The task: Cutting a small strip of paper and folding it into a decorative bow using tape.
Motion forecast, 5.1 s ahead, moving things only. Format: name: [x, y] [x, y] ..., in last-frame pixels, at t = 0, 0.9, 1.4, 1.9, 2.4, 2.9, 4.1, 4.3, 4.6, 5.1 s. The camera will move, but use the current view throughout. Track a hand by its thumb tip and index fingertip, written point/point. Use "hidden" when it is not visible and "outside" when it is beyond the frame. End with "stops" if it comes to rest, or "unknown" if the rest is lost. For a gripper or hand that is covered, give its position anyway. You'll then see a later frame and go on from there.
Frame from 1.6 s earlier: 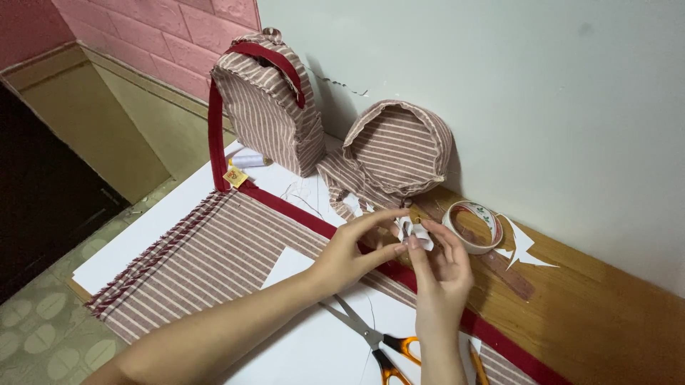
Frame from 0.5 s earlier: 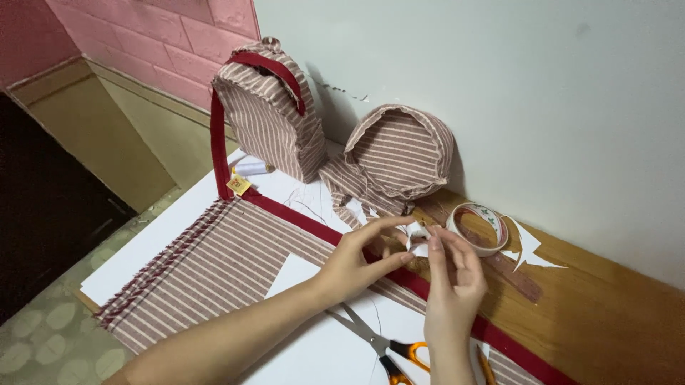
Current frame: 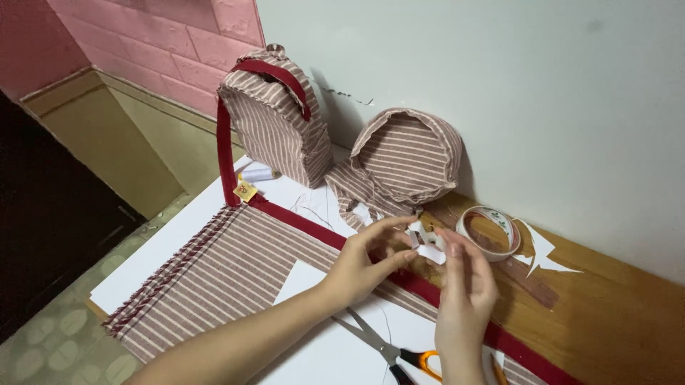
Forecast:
white paper bow: [426, 243] [421, 230] [425, 235] [428, 239] [416, 225] [414, 226] [419, 233] stops
left hand: [414, 257]/[418, 220] [409, 248]/[411, 211] [416, 255]/[422, 219] [417, 257]/[423, 220] [404, 240]/[401, 203] [400, 236]/[393, 204] [407, 245]/[402, 207] [407, 246]/[404, 208] [409, 248]/[405, 209] [410, 249]/[405, 215]
right hand: [452, 249]/[444, 234] [440, 250]/[439, 232] [443, 247]/[441, 234] [433, 247]/[441, 228] [427, 255]/[444, 226] [429, 252]/[439, 228] [433, 248]/[438, 226] [435, 247]/[433, 227] [430, 248]/[433, 225] [429, 250]/[432, 226]

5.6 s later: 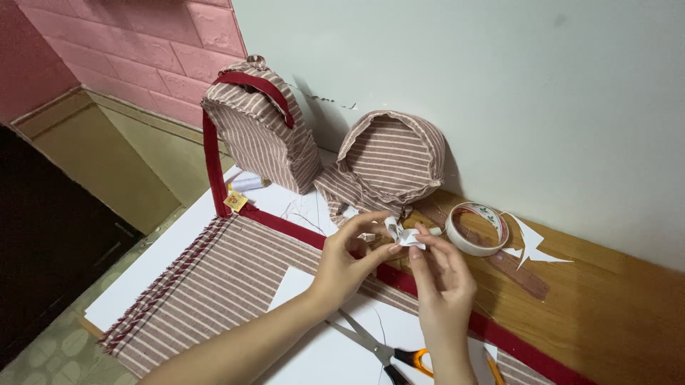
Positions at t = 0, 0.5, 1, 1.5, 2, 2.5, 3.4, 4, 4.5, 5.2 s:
left hand: [396, 249]/[391, 215] [400, 259]/[397, 219] [403, 263]/[400, 223] [404, 264]/[403, 228] [403, 262]/[402, 231] [398, 250]/[393, 216] [402, 255]/[394, 227] [405, 253]/[400, 219] [397, 242]/[390, 208] [405, 253]/[403, 222]
right hand: [410, 255]/[413, 238] [405, 256]/[414, 238] [413, 251]/[419, 240] [422, 250]/[428, 238] [426, 248]/[426, 236] [421, 247]/[425, 229] [430, 245]/[428, 232] [429, 246]/[429, 226] [410, 250]/[430, 224] [411, 251]/[415, 232]

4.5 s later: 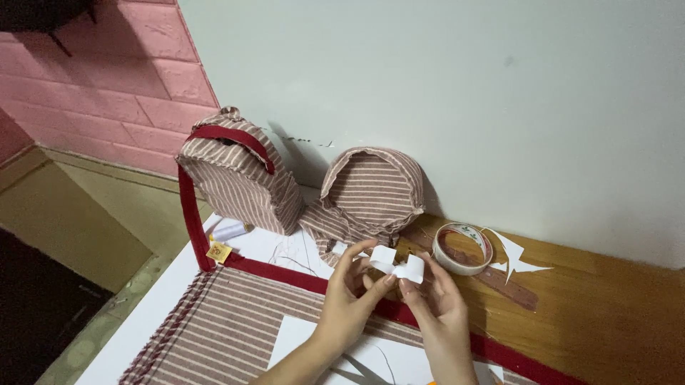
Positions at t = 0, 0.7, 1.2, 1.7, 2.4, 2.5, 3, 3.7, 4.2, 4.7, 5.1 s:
white paper bow: [397, 264] [405, 271] [405, 268] [407, 267] [420, 264] [421, 262] [407, 266] [402, 272] stops
left hand: [391, 277]/[379, 243] [400, 288]/[394, 256] [388, 275]/[392, 255] [393, 280]/[393, 255] [380, 266]/[386, 248] [386, 275]/[392, 254] [383, 269]/[392, 254] [395, 280]/[399, 252] [394, 278]/[399, 257] [397, 284]/[397, 255] [398, 284]/[396, 253]
right hand: [405, 284]/[419, 253] [405, 285]/[406, 264] [401, 287]/[404, 264] [405, 286]/[409, 267] [421, 282]/[417, 274] [424, 283]/[418, 270] [425, 279]/[425, 258] [412, 280]/[415, 257] [404, 284]/[409, 258] stops

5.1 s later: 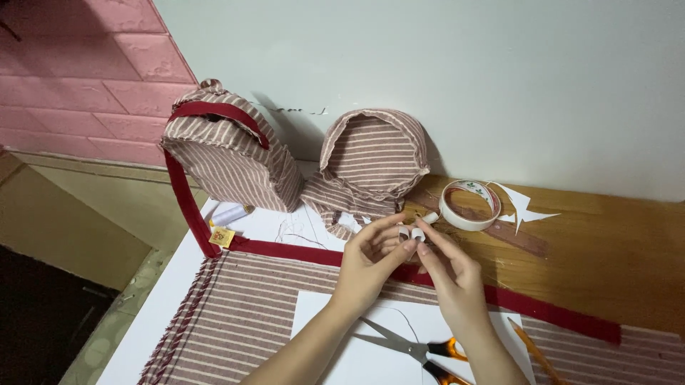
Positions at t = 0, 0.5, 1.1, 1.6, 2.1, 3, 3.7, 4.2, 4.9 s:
white paper bow: [411, 235] [404, 230] [400, 231] [407, 235] [422, 229] [419, 233] [388, 211] [400, 217] [423, 230]
left hand: [413, 246]/[407, 216] [403, 238]/[394, 210] [399, 236]/[385, 207] [394, 232]/[388, 206] [390, 229]/[393, 209] [414, 249]/[399, 211] [376, 221]/[388, 219] [391, 229]/[398, 222] [413, 250]/[411, 220]
right hand: [418, 246]/[417, 219] [402, 259]/[414, 233] [405, 258]/[411, 240] [405, 257]/[409, 245] [417, 249]/[417, 240] [416, 252]/[417, 238] [418, 249]/[414, 232] [408, 258]/[412, 235] [420, 247]/[419, 230]

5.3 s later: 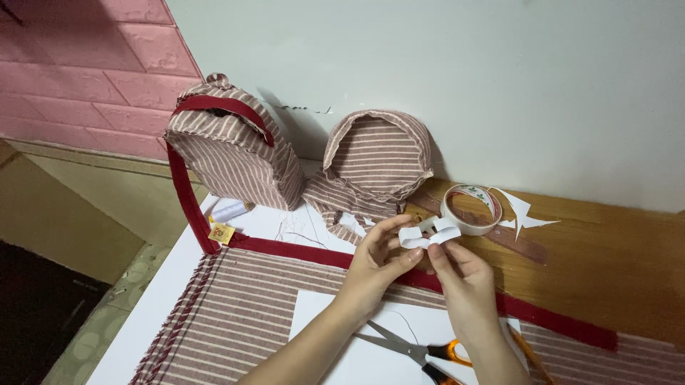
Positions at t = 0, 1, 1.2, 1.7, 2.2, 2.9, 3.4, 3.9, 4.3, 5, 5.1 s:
white paper bow: [429, 233] [445, 236] [441, 237] [427, 235] [437, 229] [420, 231] [419, 236] stops
left hand: [419, 255]/[411, 218] [400, 234]/[415, 226] [405, 241]/[417, 228] [411, 245]/[410, 222] [411, 246]/[411, 220] [401, 234]/[401, 216] [413, 247]/[410, 219] [414, 250]/[413, 221] [416, 250]/[414, 224] [409, 246]/[400, 216] [409, 246]/[400, 216]
right hand: [432, 247]/[423, 239] [455, 248]/[444, 249] [450, 249]/[441, 241] [423, 250]/[422, 242] [438, 247]/[436, 226] [441, 245]/[444, 222] [433, 245]/[432, 229] [428, 247]/[425, 230] [426, 249]/[426, 228] [420, 256]/[426, 225] [415, 260]/[424, 227]

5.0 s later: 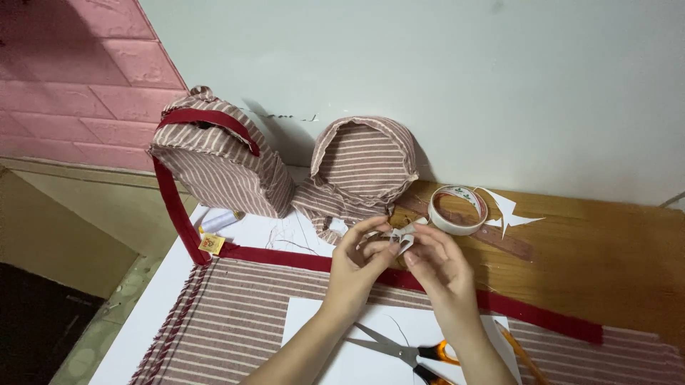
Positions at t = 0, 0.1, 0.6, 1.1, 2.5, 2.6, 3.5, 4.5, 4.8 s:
white paper bow: [402, 237] [402, 239] [398, 241] [394, 240] [408, 251] [408, 250] [411, 245] [405, 236] [404, 236]
left hand: [396, 250]/[387, 220] [396, 249]/[387, 220] [394, 247]/[380, 221] [392, 246]/[376, 219] [399, 253]/[387, 227] [402, 254]/[390, 227] [409, 259]/[402, 229] [400, 249]/[390, 222] [400, 250]/[392, 227]
right hand: [407, 259]/[412, 228] [402, 263]/[411, 230] [404, 259]/[417, 230] [405, 259]/[411, 230] [416, 255]/[438, 225] [416, 254]/[437, 225] [417, 253]/[432, 225] [412, 255]/[424, 228] [410, 255]/[417, 232]

